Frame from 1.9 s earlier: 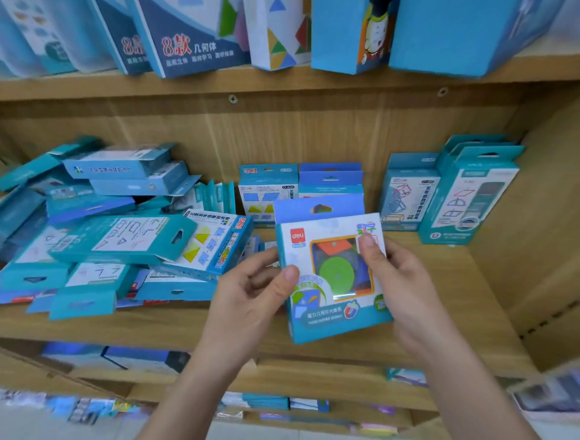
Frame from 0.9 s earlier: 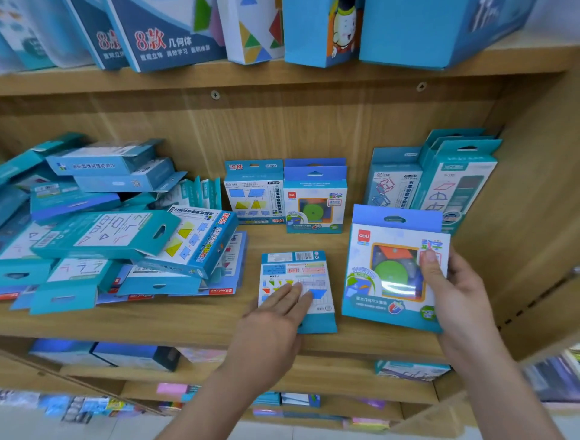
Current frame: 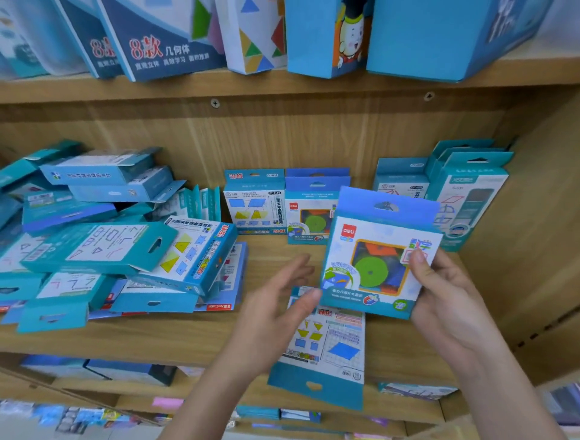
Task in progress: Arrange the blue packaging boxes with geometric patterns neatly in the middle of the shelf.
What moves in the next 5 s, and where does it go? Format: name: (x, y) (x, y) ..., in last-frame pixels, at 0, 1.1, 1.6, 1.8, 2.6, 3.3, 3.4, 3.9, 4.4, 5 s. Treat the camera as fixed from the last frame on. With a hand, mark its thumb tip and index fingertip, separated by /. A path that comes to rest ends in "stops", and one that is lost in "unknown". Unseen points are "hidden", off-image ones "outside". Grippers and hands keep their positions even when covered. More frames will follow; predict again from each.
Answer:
Deli box with purple tab and green circle window: (379, 256) (315, 223) stops
blue box with yellow and blue shapes: (322, 347) (320, 336) (322, 342) (323, 341) (342, 326) (335, 300) (337, 299) (332, 296) (312, 275) (317, 249)
left hand: (322, 293)/(314, 253) (294, 230)/(287, 209) (311, 388)/(315, 316) (296, 402)/(313, 340) (301, 312)/(307, 288) (321, 336)/(335, 325) (326, 338)/(338, 324) (295, 303)/(299, 279) (298, 294)/(290, 256) (298, 247)/(291, 230)
right hand: (409, 255)/(393, 234) (321, 231)/(327, 202) (353, 363)/(349, 260) (344, 412)/(332, 302) (370, 314)/(355, 304) (371, 344)/(362, 298) (371, 327)/(362, 288) (347, 334)/(342, 292) (316, 267)/(310, 271) (339, 246)/(343, 219)

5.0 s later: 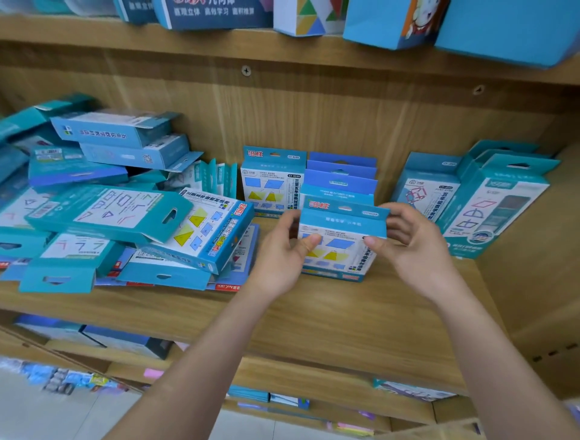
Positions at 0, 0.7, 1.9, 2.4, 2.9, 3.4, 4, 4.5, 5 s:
blue box with yellow and blue shapes: (339, 239) (272, 156) (259, 191) (265, 178) stops
blue box with yellow and blue shapes: (204, 229) (204, 229) (178, 222) (164, 227) (174, 221) (251, 189) (186, 188) (209, 231) (293, 247)
blue box with yellow and blue shapes: (168, 270) (168, 270) (168, 270) (168, 270) (168, 270) (168, 270) (168, 270) (178, 259) (189, 248)
tall teal box with line drawings: (111, 210) (111, 210) (111, 210) (110, 214) (94, 188) (105, 206) (89, 209) stops
left hand: (319, 235)/(312, 217) (228, 252)/(222, 193) (171, 266)/(188, 225) (92, 241)/(101, 179) (67, 201)/(75, 190) (97, 232)/(99, 207) (200, 230)/(189, 179) (196, 253)/(193, 211) (164, 307)/(187, 257)
right hand: (363, 239)/(372, 211) (300, 151)/(310, 118) (272, 188)/(281, 142) (132, 270)/(167, 203) (160, 258)/(191, 194) (263, 216)/(260, 197) (162, 261)/(228, 189) (208, 238)/(268, 158) (299, 259)/(324, 229)

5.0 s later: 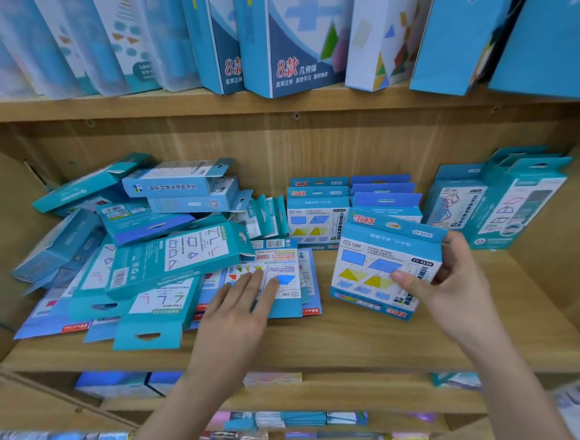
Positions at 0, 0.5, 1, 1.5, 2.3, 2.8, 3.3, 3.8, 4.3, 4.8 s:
Deli box with purple tab and green circle window: (386, 205) (386, 205) (386, 205) (386, 205) (386, 205) (386, 205) (395, 211) (390, 220) stops
blue box with yellow and blue shapes: (385, 263) (427, 255) (525, 245) (488, 232) (325, 235) (329, 231) (327, 228) (326, 228) (328, 213) (328, 213)
blue box with yellow and blue shapes: (265, 279) (317, 295) (443, 322) (469, 310) (469, 310) (469, 310) (469, 310) (469, 310) (469, 310) (480, 315)
teal and white drawing ruler box: (304, 275) (304, 275) (304, 275) (284, 274) (263, 292) (279, 293) stops
periwinkle and white area learning box: (311, 295) (311, 295) (311, 295) (321, 261) (304, 292) (297, 312) stops
left hand: (253, 340)/(266, 289) (294, 327)/(324, 307) (428, 371)/(446, 351) (340, 318)/(323, 282) (300, 342)/(307, 306) (322, 244)/(324, 204) (324, 231)/(315, 185) (325, 235)/(307, 186) (333, 226)/(312, 171) (469, 371)/(470, 332)
right hand: (389, 273)/(415, 243) (429, 269)/(469, 247) (523, 259)/(571, 239) (495, 248)/(523, 233) (340, 232)/(338, 198) (337, 237)/(337, 192) (388, 226)/(406, 191) (409, 210)/(412, 192) (442, 243)/(442, 209) (499, 338)/(490, 306)

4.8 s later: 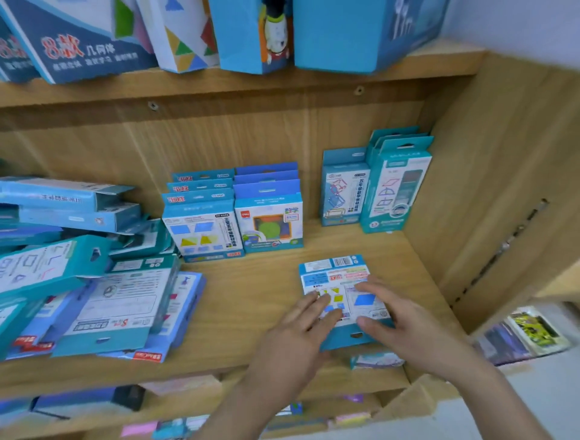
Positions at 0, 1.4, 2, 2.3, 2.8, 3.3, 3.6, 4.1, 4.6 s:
blue box with yellow and blue shapes: (344, 299) (285, 271) (223, 244) (199, 238) stops
teal and white drawing ruler box: (122, 304) (115, 305) (129, 323) (109, 312) (119, 321) (156, 314) (127, 303) (149, 273) (268, 256)
periwinkle and white area learning box: (174, 313) (183, 296) (201, 322) (183, 320) (130, 356) (140, 351) stops
left hand: (332, 357)/(341, 317) (178, 340)/(177, 314) (196, 400)/(209, 342) (206, 401)/(218, 338) (171, 333)/(157, 286) (203, 382)/(193, 293) (166, 335)/(195, 306) (174, 290)/(177, 265) (190, 258)/(184, 204)
right hand: (349, 322)/(350, 290) (298, 273)/(307, 246) (233, 237)/(247, 213) (216, 242)/(229, 211) (192, 316)/(204, 270) (245, 297)/(250, 260) (211, 382)/(221, 302) (257, 271)/(269, 247) (330, 260)/(337, 242)

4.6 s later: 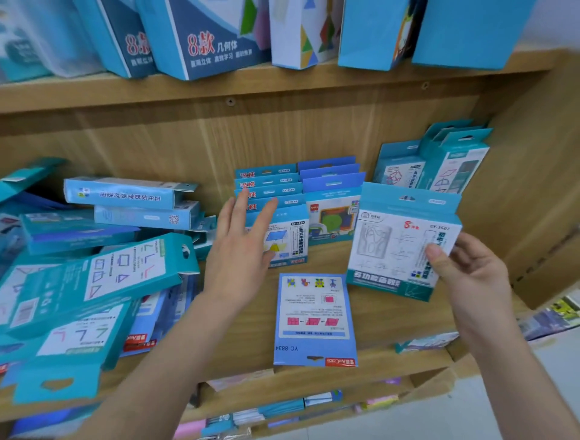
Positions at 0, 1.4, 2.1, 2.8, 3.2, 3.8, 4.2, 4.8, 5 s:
tall teal box with line drawings: (104, 281) (104, 281) (104, 281) (104, 281) (104, 281) (104, 281) (116, 274) (211, 188) (277, 191)
teal and white drawing ruler box: (402, 242) (386, 249) (389, 260) (430, 267) (442, 270) hidden hidden (439, 269) (439, 269)
periwinkle and white area learning box: (314, 319) (281, 284) (290, 281) (361, 264) (392, 280) stops
left hand: (271, 252)/(268, 199) (267, 252)/(266, 264) (283, 292)/(264, 252) (338, 250)/(333, 227) (376, 261)/(350, 246) (328, 267)/(311, 242) (179, 289)/(131, 239) (162, 138)/(181, 131) (212, 97)/(243, 129)
right hand: (426, 246)/(431, 229) (408, 257)/(414, 244) (397, 275)/(426, 227) (435, 246)/(428, 237) (425, 249)/(416, 245) (404, 245)/(380, 215) (251, 289)/(251, 237) (252, 206)/(246, 169) (321, 210)/(320, 178)

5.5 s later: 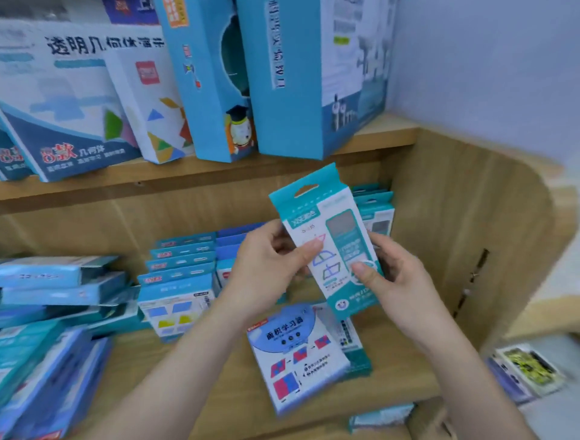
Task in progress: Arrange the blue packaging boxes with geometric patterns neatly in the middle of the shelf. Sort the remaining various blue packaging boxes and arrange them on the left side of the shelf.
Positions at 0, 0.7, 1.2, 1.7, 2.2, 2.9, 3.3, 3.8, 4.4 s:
tall teal box with line drawings: (330, 241) (375, 242) (370, 243) stops
light blue box with wireframe cuboids: (50, 270) (50, 270) (50, 270) (50, 270) (95, 269) (66, 263) (57, 282) (43, 250) (107, 276)
light blue box with wireframe cuboids: (63, 292) (63, 292) (63, 292) (63, 292) (63, 292) (63, 292) (177, 300) (214, 255) (266, 300)
left hand: (317, 242)/(317, 232) (364, 246)/(350, 228) (340, 247)/(337, 232) (137, 303)/(148, 290) (29, 320)/(28, 257) (8, 303)/(14, 261) outside outside outside
right hand: (352, 264)/(351, 235) (367, 262)/(384, 219) (368, 264)/(374, 224) (238, 303)/(228, 260) (86, 320)/(72, 264) (45, 272)/(109, 259) (25, 289)/(53, 268) (65, 268)/(93, 241) (140, 316)/(159, 287)

